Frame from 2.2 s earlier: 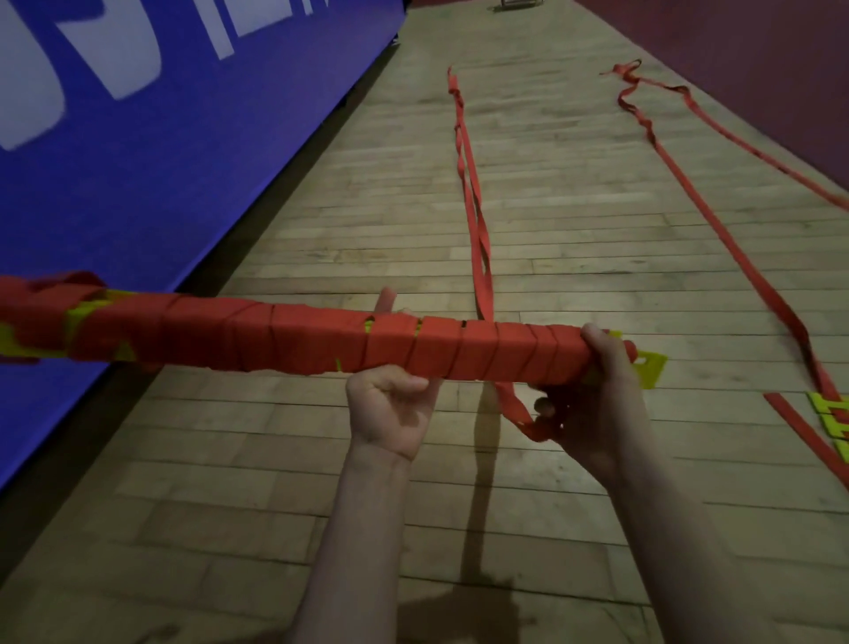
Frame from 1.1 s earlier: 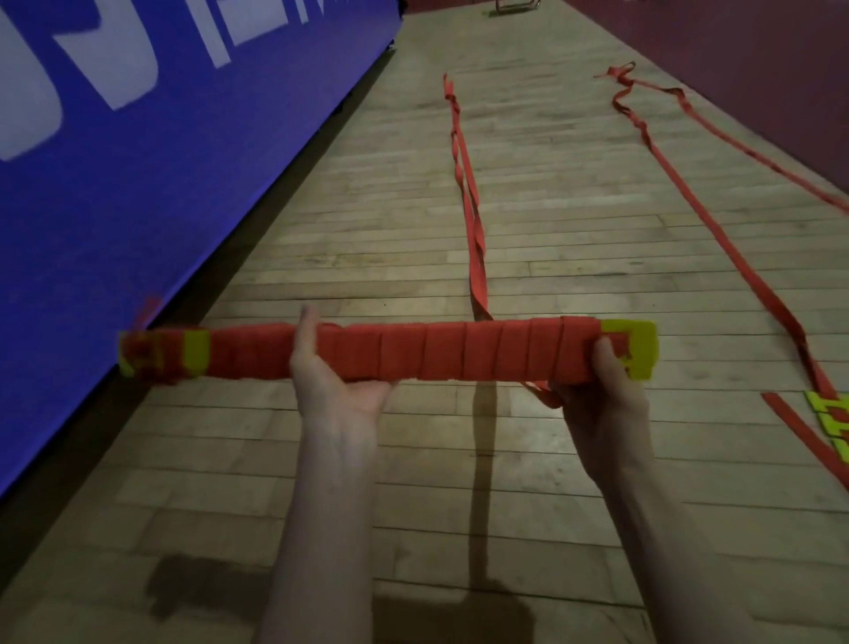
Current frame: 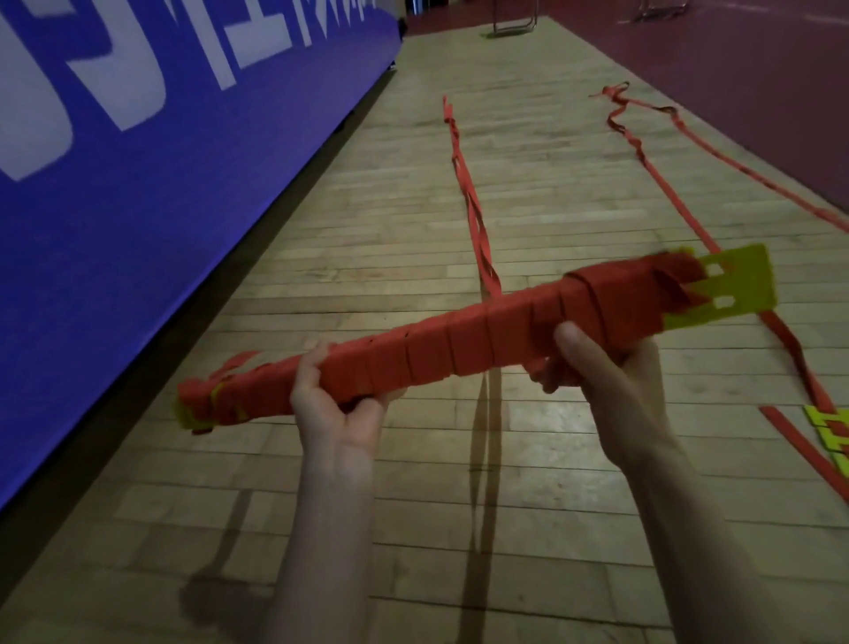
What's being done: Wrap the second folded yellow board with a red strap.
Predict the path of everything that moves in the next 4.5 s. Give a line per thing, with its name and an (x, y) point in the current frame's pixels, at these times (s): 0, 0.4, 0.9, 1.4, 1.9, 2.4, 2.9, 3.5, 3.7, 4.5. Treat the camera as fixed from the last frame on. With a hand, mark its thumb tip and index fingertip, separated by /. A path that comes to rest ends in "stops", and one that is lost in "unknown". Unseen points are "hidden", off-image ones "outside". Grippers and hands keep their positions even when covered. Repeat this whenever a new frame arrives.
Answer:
folded yellow slat bundle wrapped in red: (444, 345) (366, 337) (365, 339) (432, 352) (370, 338) (398, 357) (430, 345) (470, 354) (404, 349) (388, 356)
long red strap: (480, 246) (464, 252) (476, 258) (463, 244) (462, 253) (473, 251) (461, 245) (459, 256) (462, 252) (461, 265)
left hand: (334, 331)/(335, 333) (365, 345)/(321, 280) (354, 339)/(298, 240) (372, 324)/(361, 331) (363, 359)/(331, 272) (394, 343)/(372, 317) (377, 334)/(353, 313) (363, 317)/(370, 354) (365, 329)/(338, 318) (386, 329)/(363, 322)
right hand: (558, 327)/(549, 330) (559, 319)/(526, 335) (531, 333)/(489, 372) (573, 337)/(544, 350) (541, 327)/(525, 344) (524, 307)/(481, 353) (523, 321)/(521, 347) (535, 343)/(529, 351) (513, 342)/(483, 373) (524, 323)/(484, 361)

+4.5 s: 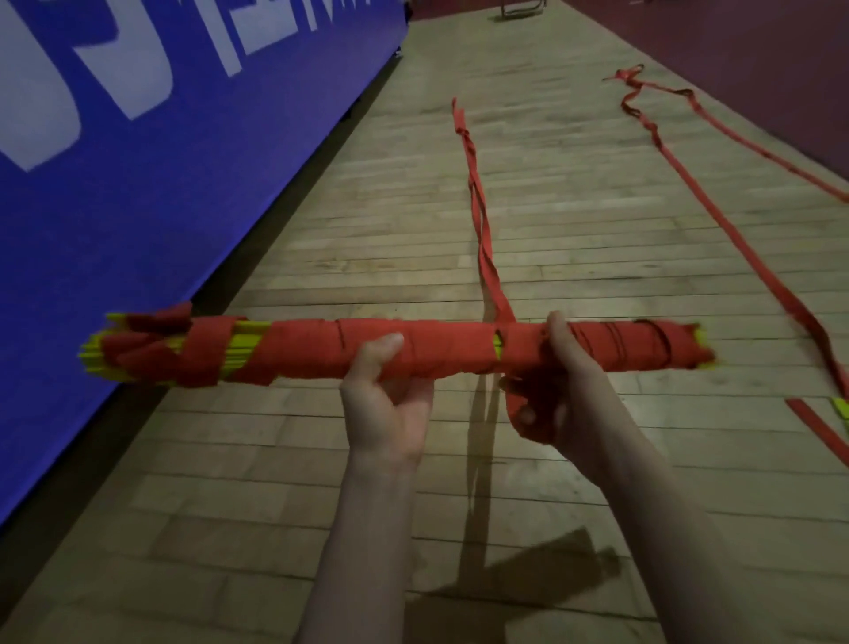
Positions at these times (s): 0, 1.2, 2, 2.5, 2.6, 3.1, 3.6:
folded yellow slat bundle wrapped in red: (411, 348) (527, 346) (535, 342) (502, 334) (503, 342) (481, 327) (522, 344)
long red strap: (486, 252) (507, 231) (517, 226) stops
left hand: (412, 319)/(385, 312) (392, 323)/(383, 317) (424, 311)/(418, 318) (419, 293)/(403, 293) (412, 287)/(398, 302) (470, 310)/(432, 271) (455, 319)/(377, 333)
right hand: (552, 313)/(507, 352) (528, 374)/(527, 363) (547, 335)/(540, 343) (532, 325)/(509, 346) (525, 342)/(516, 352) (550, 305)/(528, 328) (537, 352)/(529, 328)

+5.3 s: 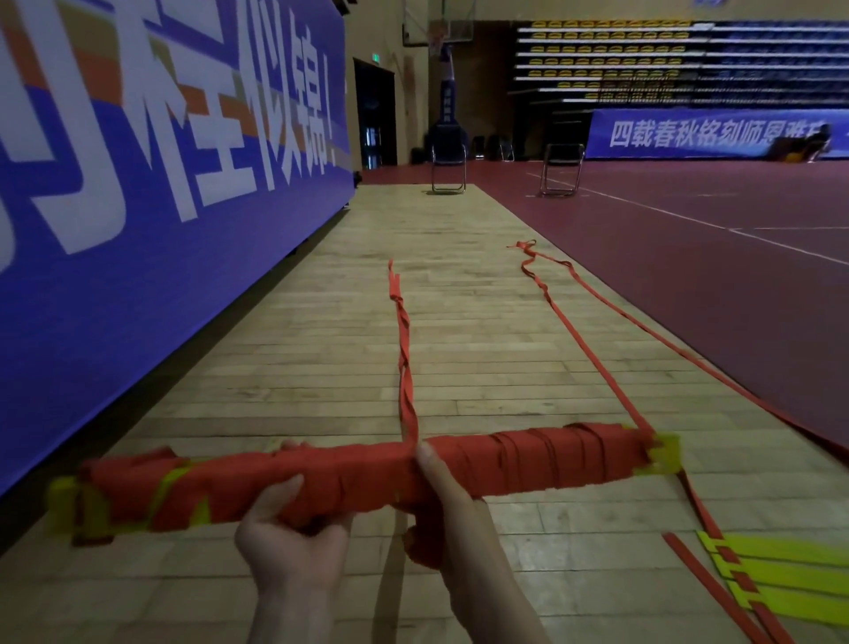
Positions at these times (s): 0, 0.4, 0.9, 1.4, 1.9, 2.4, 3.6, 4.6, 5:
folded yellow slat bundle wrapped in red: (385, 475) (402, 461) (370, 468) (404, 480) (410, 462) (429, 463) (450, 490) (466, 465) (472, 479)
long red strap: (406, 385) (405, 399) (393, 395) (390, 406) (393, 405) (387, 415) (395, 439) (386, 439) (383, 437)
left hand: (295, 459)/(286, 429) (323, 436)/(317, 428) (308, 437)/(289, 406) (324, 461)/(300, 443) (159, 559)/(179, 507) (348, 585)/(359, 519) (344, 586)/(335, 544) (348, 564)/(338, 503) (364, 554)/(352, 490)
right hand: (408, 455)/(394, 482) (420, 467)/(417, 467) (422, 451)/(419, 473) (407, 448)/(392, 472) (372, 467)/(380, 477) (388, 480)/(402, 486) (428, 484)/(415, 497) (382, 501)/(399, 514) (395, 486)/(400, 506)

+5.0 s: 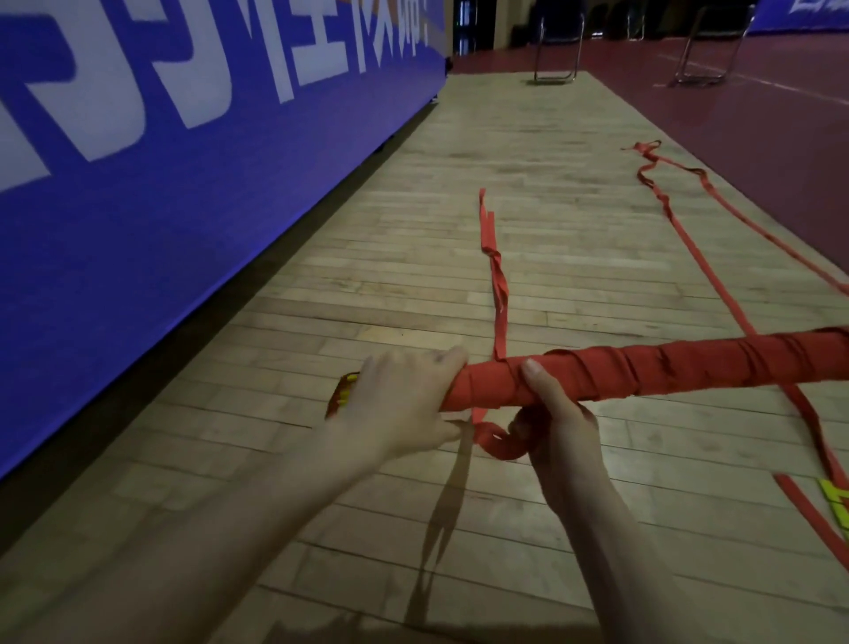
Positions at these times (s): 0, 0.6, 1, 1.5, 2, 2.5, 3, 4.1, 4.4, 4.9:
folded yellow slat bundle wrapped in red: (597, 373) (579, 383) (610, 404) (617, 430) (616, 387) (630, 407) (630, 401) (640, 392) (620, 417) (601, 440)
long red strap: (500, 319) (504, 329) (498, 350) (500, 361) (503, 358) (499, 352) (505, 352) (511, 369) stops
left hand: (472, 425)/(462, 367) (435, 407)/(432, 369) (479, 463)/(462, 424) (474, 480)/(465, 425) (483, 475)/(471, 422) (514, 463)/(504, 429) (492, 446)/(481, 393) (509, 471)/(495, 431) (449, 459)/(462, 418) (520, 477)/(500, 454)
right hand: (512, 366)/(511, 389) (509, 372)/(500, 399) (542, 395)/(531, 422) (510, 425)/(508, 441) (500, 407)/(496, 440) (546, 402)/(535, 436) (508, 399)/(505, 415) (538, 463)/(528, 485) (504, 413)/(507, 445) (541, 429)/(535, 450)

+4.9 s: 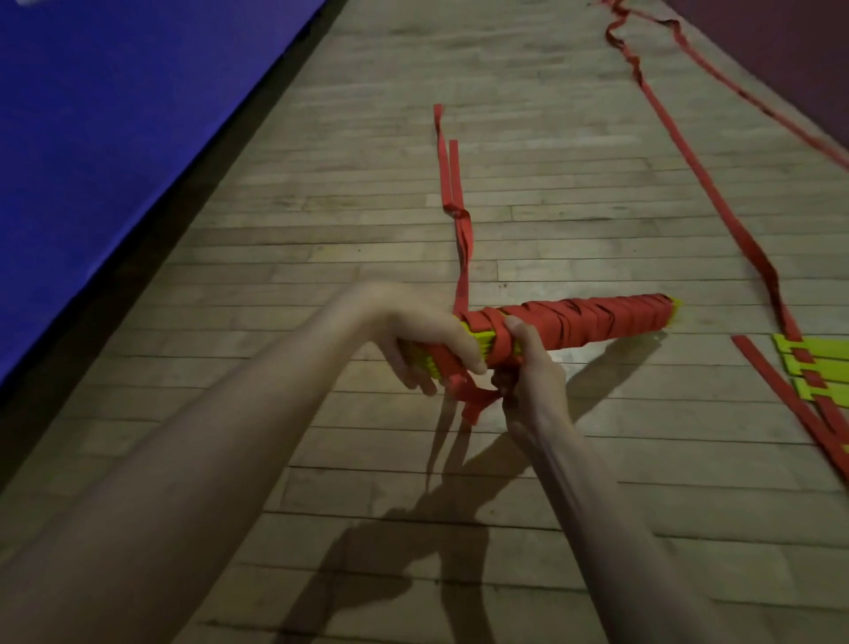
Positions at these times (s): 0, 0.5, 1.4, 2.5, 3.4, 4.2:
folded yellow slat bundle wrapped in red: (564, 324) (550, 346) (517, 346) (537, 363) (550, 377) (553, 376)
long red strap: (463, 259) (463, 272) (462, 275) (464, 282) (457, 303) (458, 300)
left hand: (482, 373)/(462, 354) (422, 342)/(441, 331) (401, 394)/(413, 347) (446, 428)/(420, 400) (423, 452)/(426, 402) (450, 409)/(441, 416)
right hand: (502, 322)/(497, 344) (455, 325)/(455, 362) (448, 389)/(447, 409) (440, 379)/(434, 409) (436, 383)/(442, 413) (450, 384)/(434, 425)

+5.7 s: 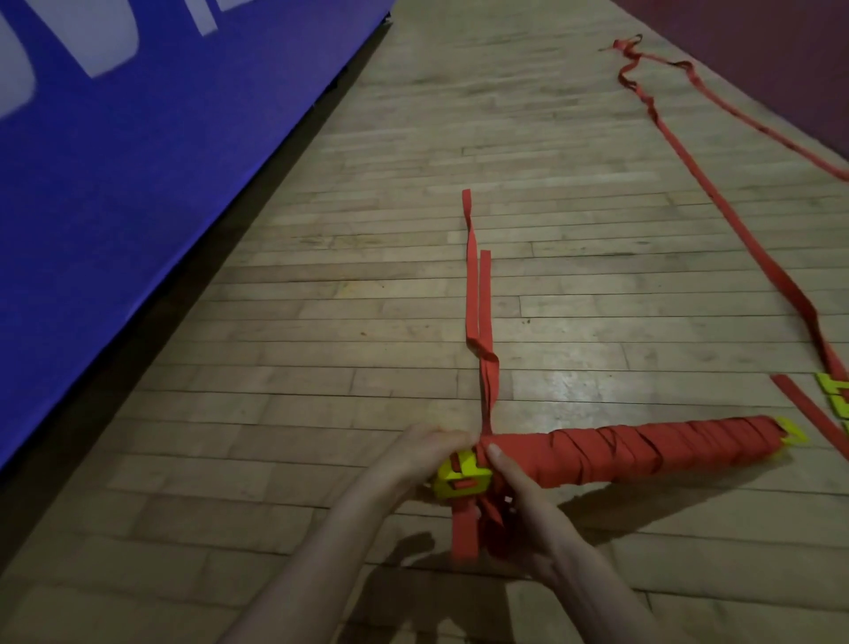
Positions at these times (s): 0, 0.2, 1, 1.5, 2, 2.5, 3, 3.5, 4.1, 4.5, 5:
folded yellow slat bundle wrapped in red: (617, 451) (618, 444) (630, 442) (633, 441) (626, 430) (633, 442) (634, 432) (642, 443) (637, 442) (607, 358) (593, 376)
long red strap: (486, 356) (488, 355) (489, 354) (489, 354) (488, 354) (487, 355) (485, 356) (485, 361) (486, 363) (486, 317) (490, 341)
left hand: (484, 433)/(483, 449) (482, 430)/(485, 451) (496, 463)/(502, 470) (500, 487)/(511, 458) (505, 448)/(510, 443) (500, 429)/(482, 434) (510, 448)/(501, 425) (495, 462)/(500, 414) (536, 445)/(515, 432) (497, 373)/(489, 325) (493, 386)/(483, 317)
right hand: (479, 447)/(453, 471) (501, 432)/(467, 479) (499, 441)/(493, 488) (498, 441)/(475, 461) (498, 422)/(478, 472) (502, 441)/(474, 481) (505, 433)/(487, 476) (491, 473)/(487, 476) (510, 480)/(491, 487) (477, 408)/(458, 409) (467, 445)/(453, 448)

